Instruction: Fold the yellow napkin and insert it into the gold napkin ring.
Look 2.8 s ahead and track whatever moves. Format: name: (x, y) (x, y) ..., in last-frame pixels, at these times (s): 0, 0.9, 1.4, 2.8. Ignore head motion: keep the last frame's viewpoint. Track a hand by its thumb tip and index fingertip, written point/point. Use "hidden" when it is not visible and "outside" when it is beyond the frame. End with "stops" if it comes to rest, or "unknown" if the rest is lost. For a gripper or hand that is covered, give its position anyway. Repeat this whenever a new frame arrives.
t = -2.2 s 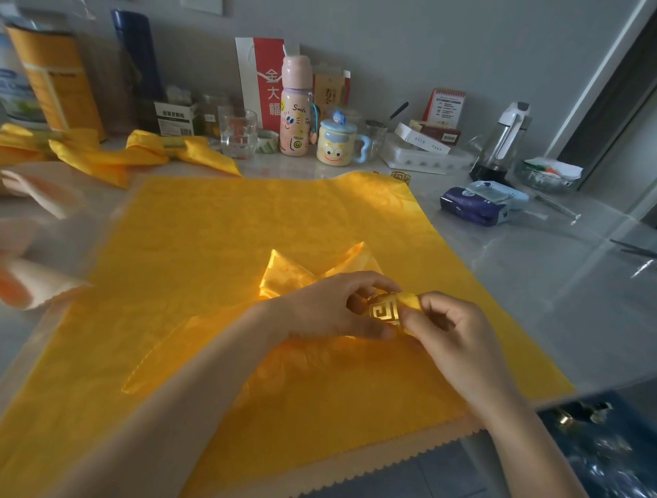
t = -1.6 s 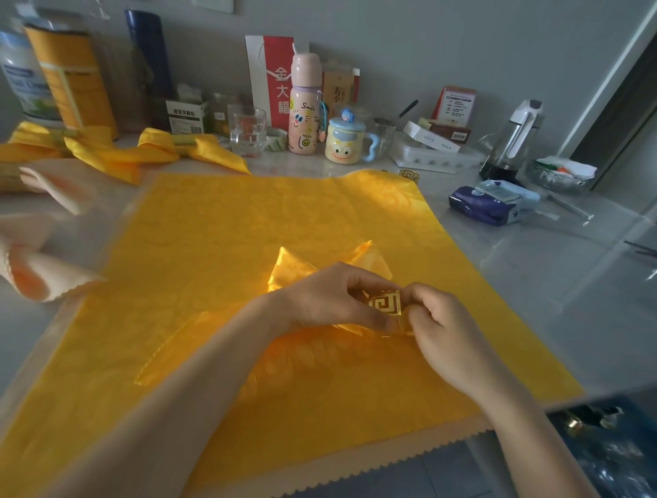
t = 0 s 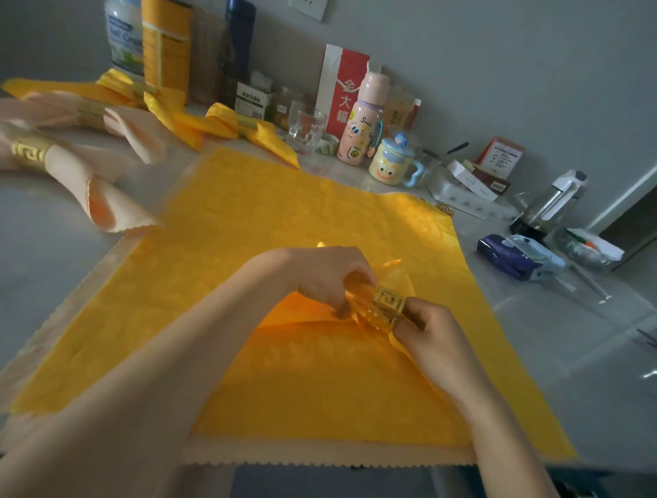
yellow satin napkin: (339, 306) (340, 305) (345, 302) (356, 300)
gold napkin ring: (387, 306) (378, 302) (378, 302) (373, 293)
left hand: (367, 314)/(379, 285) (369, 305)/(373, 291) (370, 289)/(379, 284) (369, 309)/(393, 280)
right hand: (382, 314)/(381, 326) (376, 296)/(370, 321) (366, 307)/(364, 317) (420, 277)/(411, 297)

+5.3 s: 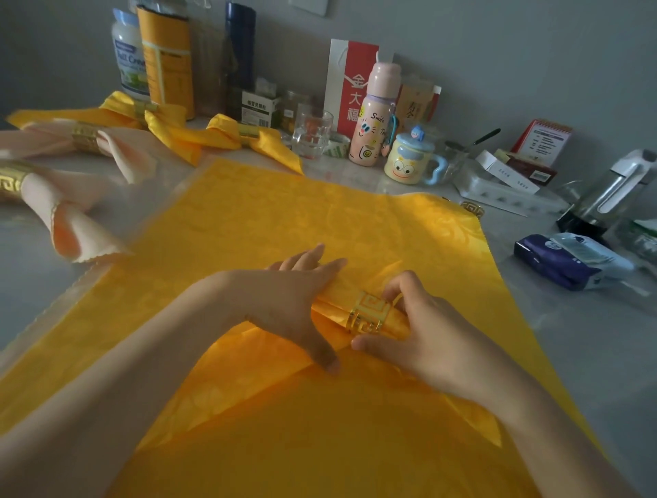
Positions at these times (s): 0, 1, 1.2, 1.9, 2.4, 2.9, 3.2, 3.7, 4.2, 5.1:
yellow satin napkin: (334, 313) (345, 301) (345, 300) (357, 295) (368, 307) (368, 301) (365, 307) (363, 312) (355, 307) (363, 288)
gold napkin ring: (369, 313) (383, 308) (387, 301) (399, 283) (406, 301) (408, 301) (404, 300) (399, 299) (405, 303) (389, 276)
left hand: (337, 370)/(351, 252) (387, 286)/(378, 284) (380, 284)/(375, 277) (387, 286)/(387, 286) (397, 296)/(376, 298) (402, 281)/(390, 305) (398, 305)/(411, 302) (389, 290)/(391, 268) (407, 333)/(428, 292) (396, 303)/(422, 259)
right hand: (345, 336)/(375, 300) (350, 318)/(386, 290) (359, 308)/(399, 295) (376, 292)/(412, 282) (404, 316)/(408, 314) (413, 306)/(402, 302) (408, 307)/(397, 297) (401, 313)/(389, 294) (413, 303)/(401, 306) (445, 268)/(437, 287)

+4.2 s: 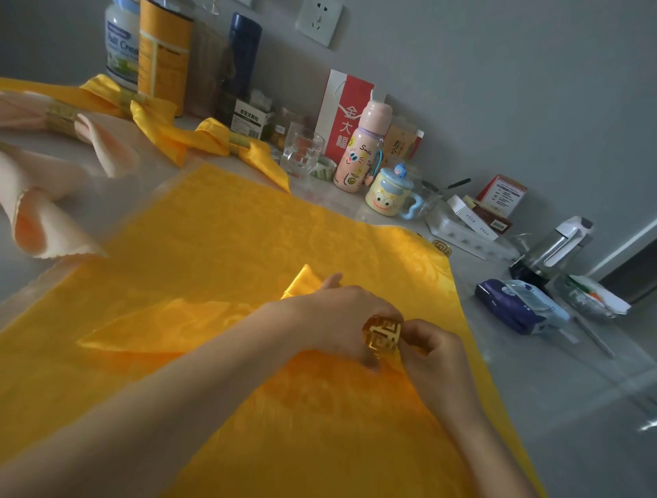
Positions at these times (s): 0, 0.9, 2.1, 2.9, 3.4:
yellow satin napkin: (334, 334) (345, 317) (353, 282) (382, 261) (347, 251)
gold napkin ring: (383, 335) (373, 308) (360, 283) (391, 257) (370, 255)
left hand: (384, 366)/(405, 326) (378, 336)/(405, 295) (390, 311)/(418, 248) (373, 228)/(352, 218) (351, 223)/(343, 221)
right hand: (390, 336)/(378, 338) (424, 306)/(415, 323) (381, 265)/(384, 262) (448, 269)/(421, 247) (338, 267)/(368, 198)

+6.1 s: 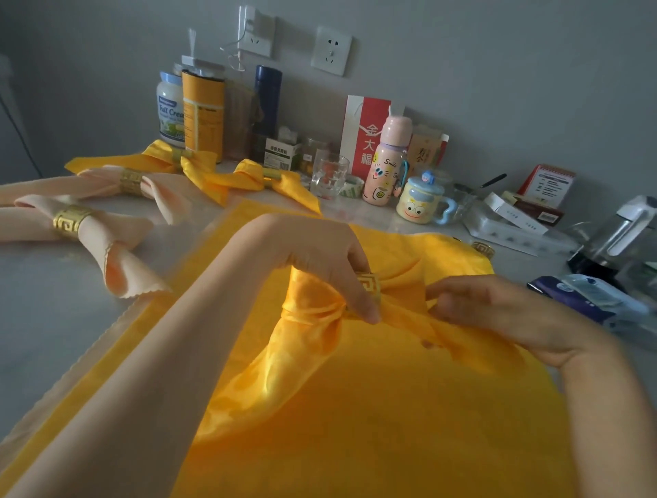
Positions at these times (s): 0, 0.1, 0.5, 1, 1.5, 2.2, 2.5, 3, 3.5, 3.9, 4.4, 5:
yellow satin napkin: (354, 303) (359, 306) (379, 267) (383, 266) (395, 262) (352, 303) (357, 306) (357, 304) (361, 316) (366, 311) (368, 310) (359, 277)
gold napkin ring: hidden (372, 296) (393, 263) (395, 261) (411, 255) (366, 296) (359, 295) (353, 289) (379, 309) (387, 311) (381, 306) (373, 275)
right hand: (436, 296)/(405, 300) (412, 319)/(389, 298) (414, 263)/(404, 260) (412, 254)/(412, 258) (423, 251)/(414, 252) (388, 305)/(381, 303) (374, 309)/(390, 296) (396, 345)/(400, 332) (363, 323)/(362, 285) (364, 328)/(366, 287) (401, 316)/(399, 288) (407, 254)/(401, 248)

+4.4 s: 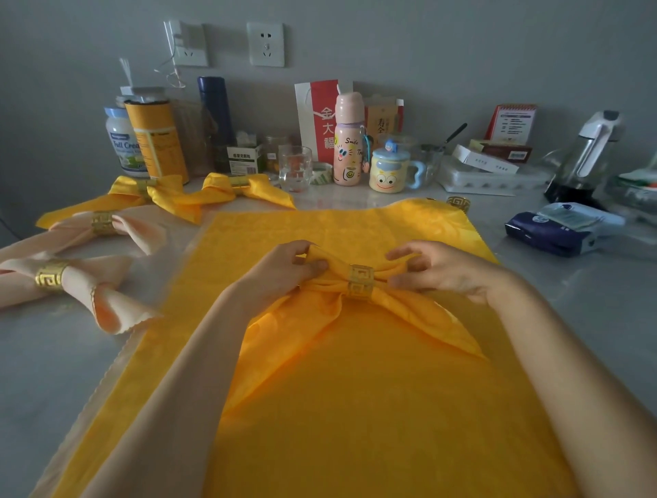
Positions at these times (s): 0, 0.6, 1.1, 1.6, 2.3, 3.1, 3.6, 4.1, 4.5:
yellow satin napkin: (351, 287) (328, 261) (284, 275) (154, 303) (6, 366) (29, 345) outside outside outside
gold napkin ring: (359, 281) (336, 256) (275, 264) (143, 286) outside outside outside outside outside
left hand: (330, 262)/(330, 262) (326, 222)/(297, 207) (308, 295)/(284, 262) (171, 258)/(177, 249) outside outside outside/(19, 319) outside/(348, 402) outside/(349, 445)
right hand: (383, 286)/(379, 260) (370, 227)/(366, 222) (303, 228)/(303, 233) (165, 266)/(161, 290) (34, 396)/(32, 412) (38, 324)/(12, 316) (173, 265)/(159, 266) (363, 451)/(347, 410) outside/(361, 494)

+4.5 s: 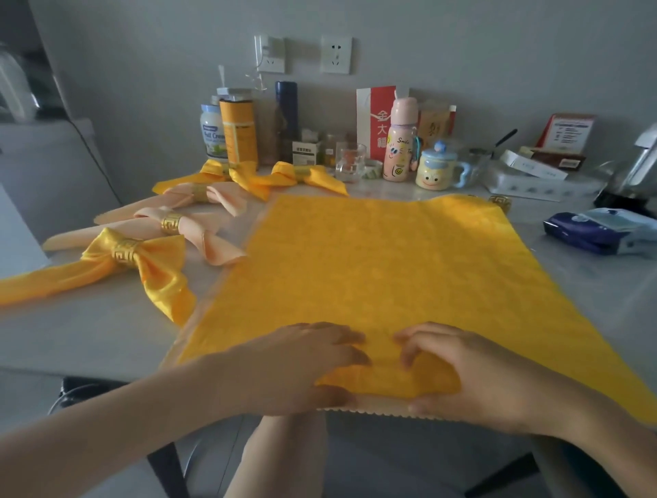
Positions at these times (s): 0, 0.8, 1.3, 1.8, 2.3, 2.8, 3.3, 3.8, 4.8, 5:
yellow patterned napkin: (390, 275) (383, 272) (397, 288) (364, 276) (406, 310) (402, 317) (395, 321) (386, 315) (400, 314) (403, 310)
left hand: (362, 390)/(386, 350) (419, 346)/(419, 313) (345, 251)/(330, 262) (370, 318)/(375, 275) (386, 332)/(382, 302) (335, 268)/(324, 264) (325, 256)/(317, 257) (309, 247)/(307, 245) (339, 243)/(337, 241) (387, 235)/(384, 221)
right hand: (397, 408)/(393, 373) (497, 341)/(502, 360) (460, 187)/(439, 159) (446, 312)/(418, 282) (486, 337)/(467, 328) (494, 296)/(506, 288) (485, 279)/(496, 277) (471, 252)/(492, 253) (503, 253)/(516, 258) (464, 237)/(459, 226)

